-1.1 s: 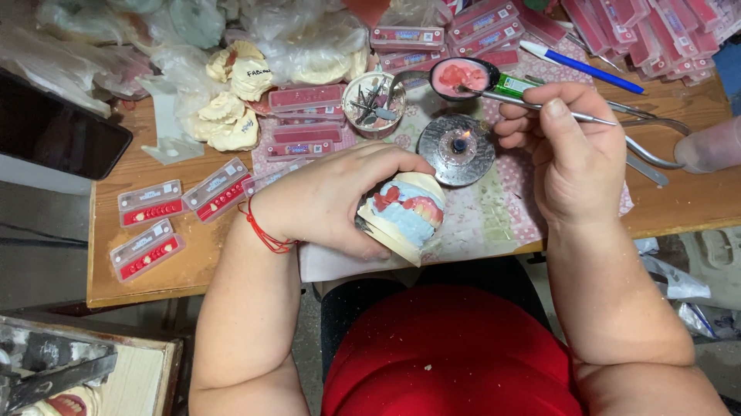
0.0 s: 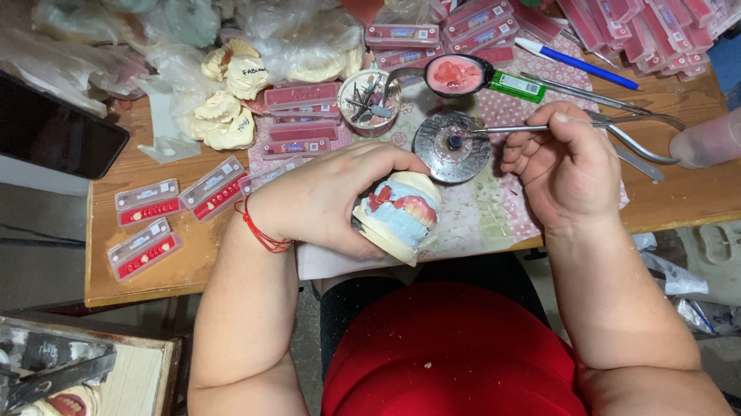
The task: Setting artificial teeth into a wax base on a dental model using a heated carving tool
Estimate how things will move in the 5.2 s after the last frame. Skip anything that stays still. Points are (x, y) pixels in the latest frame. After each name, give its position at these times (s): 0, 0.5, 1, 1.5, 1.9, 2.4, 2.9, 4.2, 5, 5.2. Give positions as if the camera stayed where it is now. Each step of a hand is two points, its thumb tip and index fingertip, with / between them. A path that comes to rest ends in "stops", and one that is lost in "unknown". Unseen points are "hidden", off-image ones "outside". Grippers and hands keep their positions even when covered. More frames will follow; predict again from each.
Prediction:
metal wax carving tool: (537, 128) (534, 133) (503, 194) (499, 191) (507, 195) (505, 195) (488, 192) (497, 198) (507, 187) (514, 195)
right hand: (553, 122)/(535, 121) (557, 126)/(538, 130) (524, 193)/(504, 188) (518, 187)/(493, 185) (531, 188)/(504, 188) (522, 190)/(495, 189) (513, 186)/(485, 183) (515, 199)/(496, 192) (525, 175)/(500, 178) (534, 183)/(512, 185)

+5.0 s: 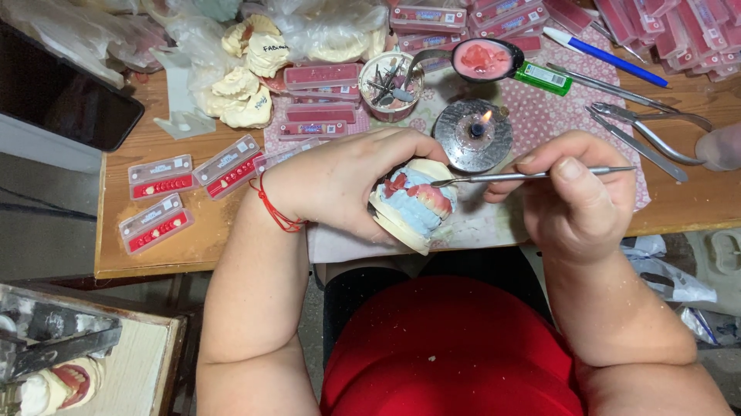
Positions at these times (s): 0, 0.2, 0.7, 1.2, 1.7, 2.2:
metal wax carving tool: (533, 176) (539, 184) (534, 211) (539, 186) (528, 191) (528, 197)
right hand: (553, 164)/(526, 166) (562, 173)/(537, 175) (544, 214)/(526, 204) (561, 182)/(541, 178) (549, 187)/(528, 181) (548, 191)/(528, 187)

